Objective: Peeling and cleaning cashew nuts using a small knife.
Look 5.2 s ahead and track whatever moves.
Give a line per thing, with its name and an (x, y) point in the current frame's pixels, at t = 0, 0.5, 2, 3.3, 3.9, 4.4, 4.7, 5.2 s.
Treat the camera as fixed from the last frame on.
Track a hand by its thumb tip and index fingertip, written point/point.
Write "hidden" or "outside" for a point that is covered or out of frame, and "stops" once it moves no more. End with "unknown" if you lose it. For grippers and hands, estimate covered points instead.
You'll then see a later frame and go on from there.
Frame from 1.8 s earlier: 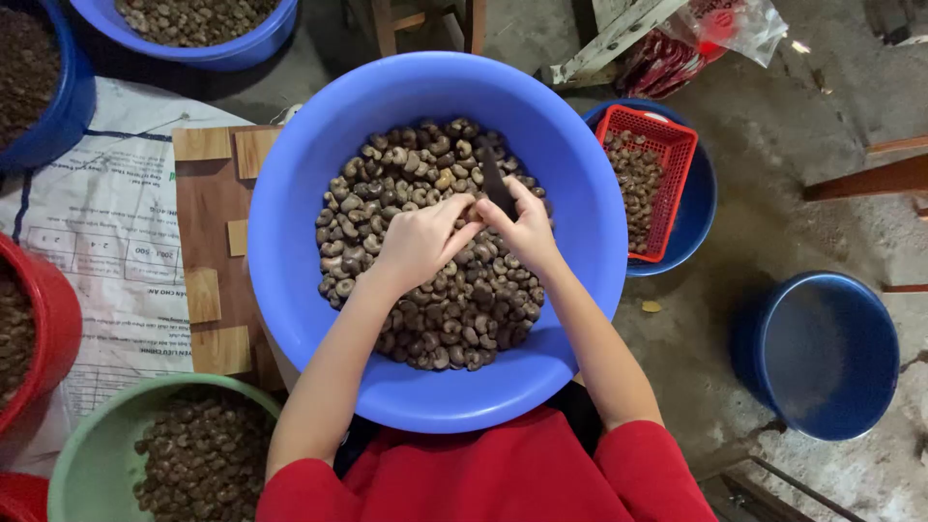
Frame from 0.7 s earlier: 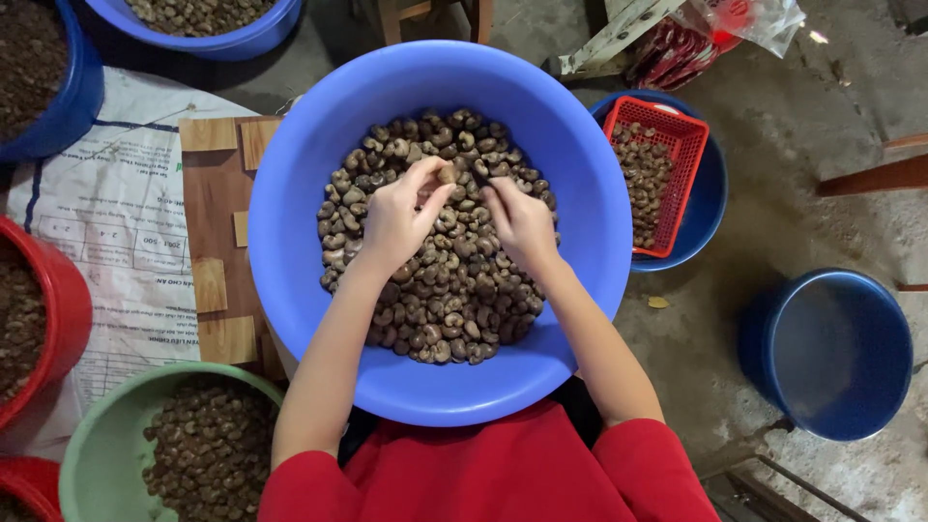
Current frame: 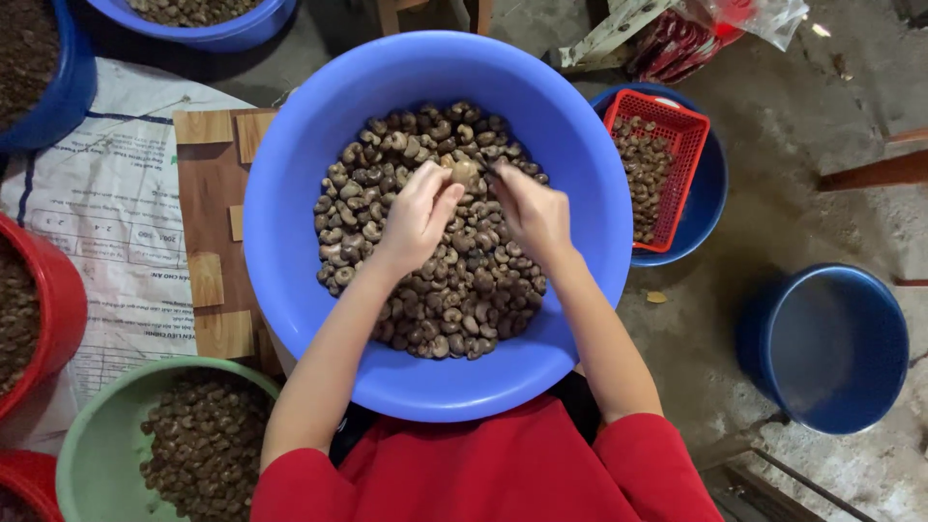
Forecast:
small dark-bladed knife: (487, 167) (505, 172) (508, 162) (493, 171) (514, 157) (517, 169) (489, 188) (498, 188)
brown cashew nut: hidden hidden (480, 185) (447, 165) (484, 201) hidden hidden hidden
brown cashew nut: hidden hidden hidden hidden hidden (490, 200) (471, 182) (474, 177)
left hand: (462, 189)/(460, 181) (468, 192)/(468, 186) (484, 206)/(485, 171) (450, 177)/(450, 164) (477, 211)/(476, 186) (478, 204)/(494, 219) (464, 194)/(477, 197) (466, 196)/(461, 172)
right hand: (496, 185)/(499, 169) (507, 180)/(510, 166) (491, 191)/(492, 180) (490, 192)/(493, 188) (495, 187)/(490, 182) (502, 193)/(493, 183) (503, 199)/(498, 190) (499, 196)/(507, 198)

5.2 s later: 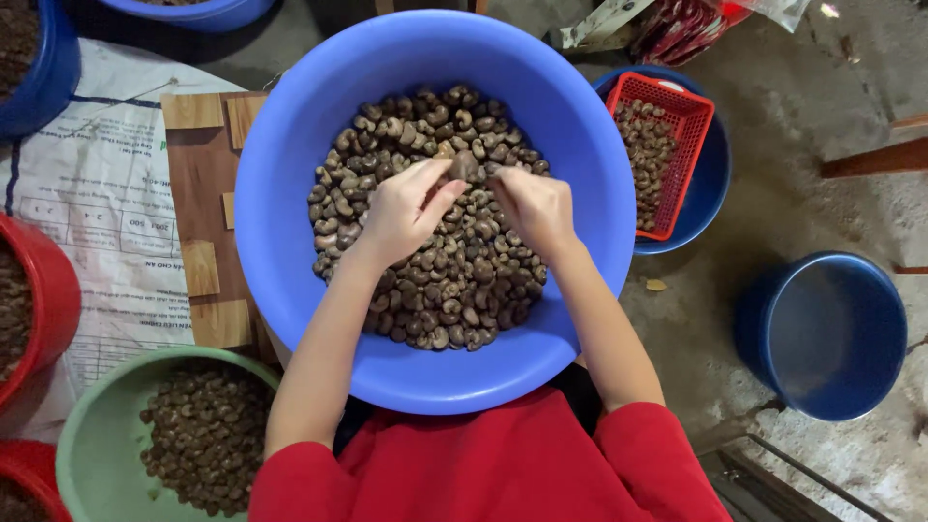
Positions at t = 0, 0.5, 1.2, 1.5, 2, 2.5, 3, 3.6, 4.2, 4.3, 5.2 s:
small dark-bladed knife: (490, 175) (508, 143) (485, 175) (480, 173) (507, 156) (489, 162) (514, 162) (635, 122) (470, 166) (484, 169) (503, 162)
brown cashew nut: (464, 165) (479, 181) (461, 176) (458, 178) hidden hidden hidden hidden hidden hidden hidden
brown cashew nut: hidden hidden hidden hidden (479, 196) (471, 174) hidden hidden hidden hidden hidden
brown cashew nut: hidden hidden hidden hidden hidden hidden hidden hidden (450, 161) (449, 160) (469, 181)
left hand: (456, 185)/(451, 160) (471, 195)/(462, 171) (463, 192)/(447, 169) (460, 197)/(448, 171) (480, 217)/(471, 181) (468, 196)/(464, 174) (487, 215)/(477, 184) (422, 201)/(422, 201) (444, 173)/(459, 171) (447, 177)/(458, 167) (466, 198)/(458, 171)
right hand: (491, 184)/(499, 186) (492, 178)/(492, 173) (495, 177)/(493, 177) (496, 183)/(489, 176) (495, 196)/(495, 183) (501, 179)/(498, 177) (482, 193)/(490, 179) (615, 118)/(624, 126) (487, 186)/(487, 172) (492, 185)/(491, 172) (498, 172)/(500, 170)

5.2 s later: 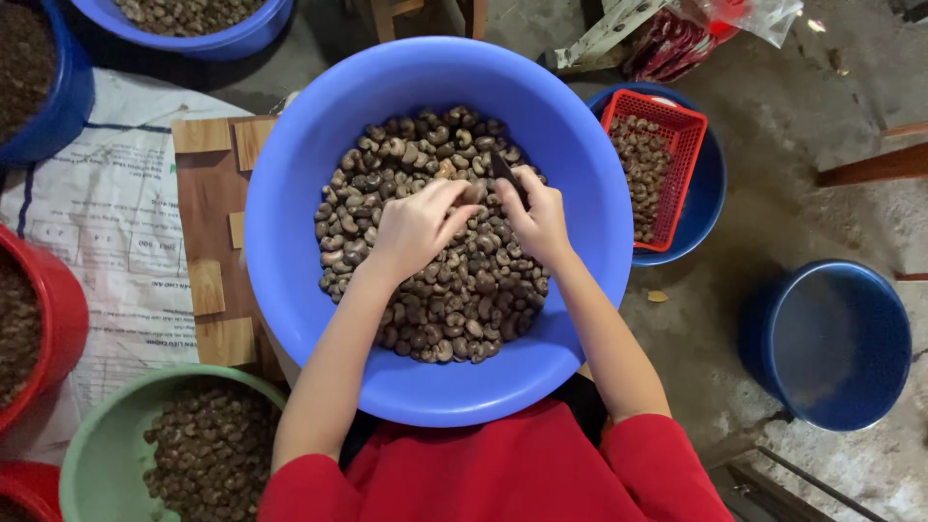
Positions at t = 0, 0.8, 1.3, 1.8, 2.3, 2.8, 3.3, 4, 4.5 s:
small dark-bladed knife: (505, 174) (491, 188) (514, 163) (494, 192) (502, 186) (650, 141) (507, 182) (480, 175) (497, 157)
brown cashew nut: (471, 191) (450, 175) (479, 213) (458, 192) hidden hidden hidden hidden hidden
brown cashew nut: hidden hidden hidden hidden hidden hidden hidden (441, 171) (481, 198)
left hand: (468, 208)/(461, 182) (451, 189)/(444, 165) (485, 226)/(481, 200) (465, 205)/(457, 197) (478, 216)/(478, 200) (480, 247)/(484, 237) (481, 210)/(490, 189) (445, 183)/(436, 162) (474, 209)/(477, 181)
right hand: (500, 183)/(501, 182) (497, 199)/(494, 188) (494, 198)/(501, 186) (499, 202)/(506, 196) (477, 205)/(484, 189) (616, 133)/(647, 128) (488, 198)/(492, 188) (489, 189)/(497, 188) (491, 185)/(486, 179)

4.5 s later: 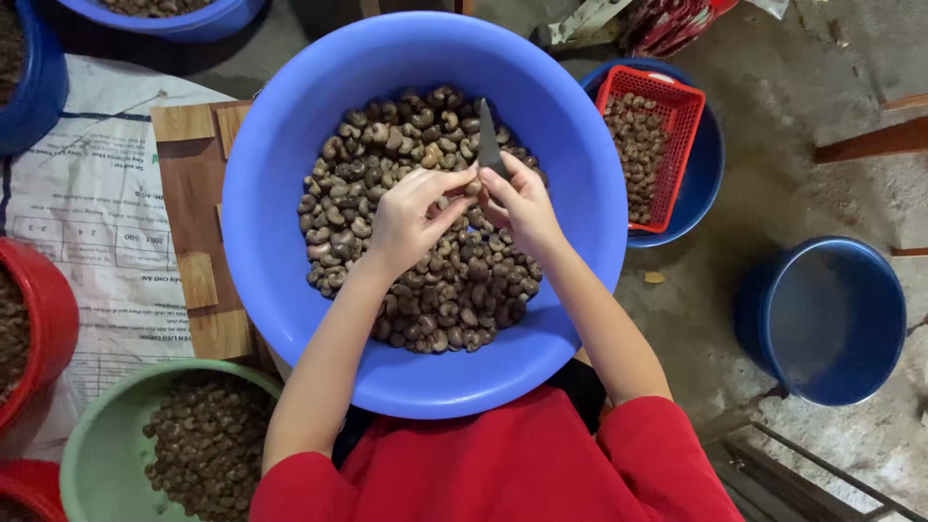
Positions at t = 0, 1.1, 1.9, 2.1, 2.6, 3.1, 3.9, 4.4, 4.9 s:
small dark-bladed knife: (489, 144) (490, 160) (508, 151) (486, 170) (496, 157) (678, 168) (707, 130) (549, 78) (463, 142)
brown cashew nut: (473, 187) (452, 165) (475, 184) (462, 175) hidden hidden hidden hidden hidden
left hand: (466, 199)/(468, 170) (449, 182)/(458, 169) (476, 204)/(475, 175) (460, 184)/(452, 171) (477, 204)/(470, 188) (230, 214)/(249, 224) (282, 148)/(311, 158) (473, 223)/(470, 219) (422, 152)/(436, 146)
right hand: (483, 173)/(479, 166) (496, 170)/(500, 171) (489, 188)/(493, 173) (495, 184)/(493, 176) (470, 189)/(476, 173) (656, 173)/(650, 191) (740, 101)/(712, 105) (547, 87)/(530, 102) (475, 153)/(482, 150)

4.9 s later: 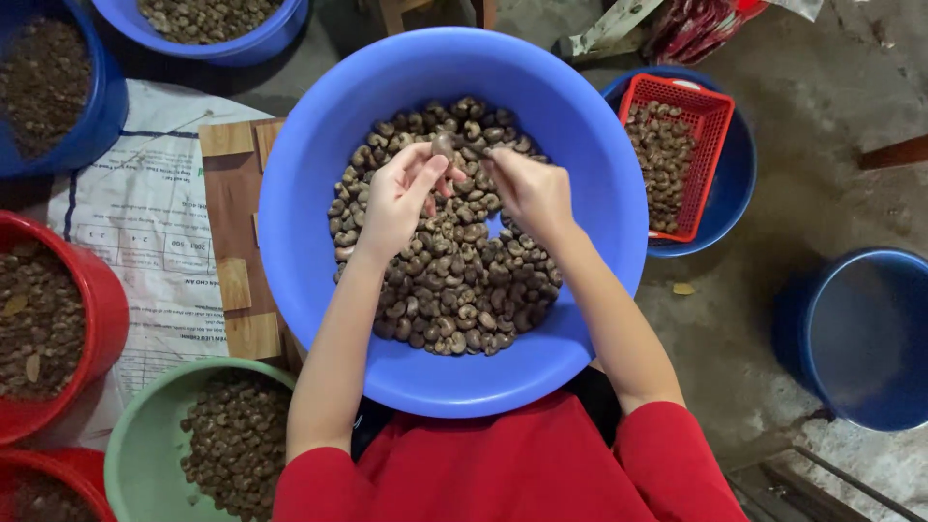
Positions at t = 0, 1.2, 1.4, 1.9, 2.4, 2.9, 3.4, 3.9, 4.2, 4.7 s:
small dark-bladed knife: (478, 149) (487, 170) (506, 143) (499, 141) (476, 143) (493, 141) (487, 169) (487, 148) (514, 134) (587, 111)
brown cashew nut: (442, 146) (452, 158) (460, 165) (458, 161) (437, 151) (463, 176) (442, 158) (455, 158) hidden hidden
left hand: (437, 160)/(451, 154) (449, 175)/(459, 166) (460, 184)/(451, 159) (461, 177)/(459, 157) (439, 165)/(430, 138) (461, 192)/(457, 168) (440, 169)/(448, 165) (452, 173)/(462, 165) (478, 190)/(476, 160) (470, 190)/(451, 185)
right hand: (490, 160)/(497, 157) (497, 169)/(505, 169) (496, 161)/(506, 161) (493, 166)/(498, 155) (489, 167)/(497, 169) (483, 180)/(485, 164) (487, 171)/(492, 166) (493, 160)/(496, 155) (486, 160)/(499, 148) (558, 113)/(574, 111)

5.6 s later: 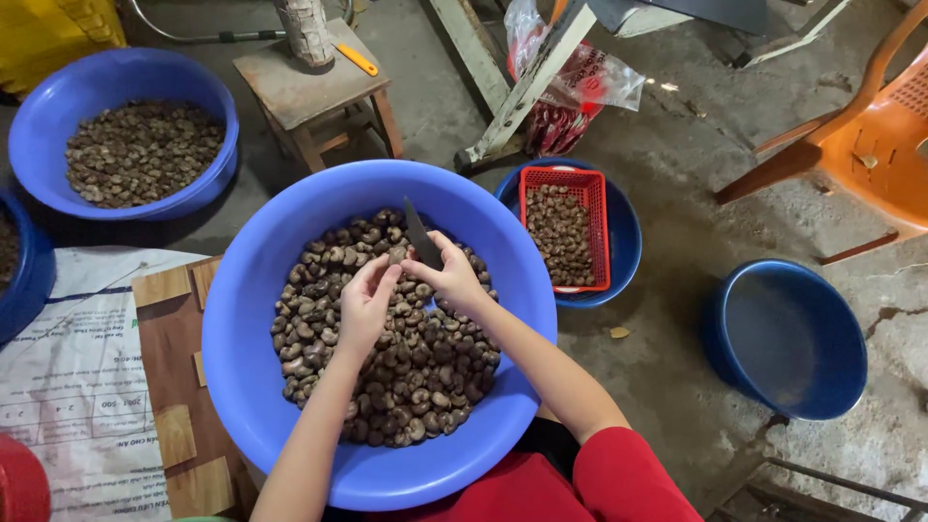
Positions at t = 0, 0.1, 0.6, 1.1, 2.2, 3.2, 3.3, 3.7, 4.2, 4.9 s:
small dark-bladed knife: (420, 236) (413, 236) (411, 245) (413, 249) (404, 248) (419, 245) (431, 233) (575, 178) (492, 207) (495, 213)
brown cashew nut: (396, 255) (381, 251) (368, 251) (374, 265) (370, 261) (392, 265) (401, 265) hidden hidden hidden
left hand: (394, 269)/(394, 256) (383, 265)/(391, 257) (370, 265)/(376, 259) (382, 277)/(372, 266) (372, 270)/(364, 249) (395, 278)/(394, 260) (401, 281)/(397, 264) (344, 255)/(308, 251) (452, 264)/(433, 246) (423, 262)/(415, 262)
right hand: (406, 263)/(414, 250) (415, 252)/(416, 252) (420, 259)/(422, 256) (419, 260)/(430, 261) (416, 261)/(428, 264) (420, 258)/(426, 254) (421, 250)/(422, 244) (517, 185)/(544, 175) (473, 215)/(492, 208) (488, 210)/(493, 208)

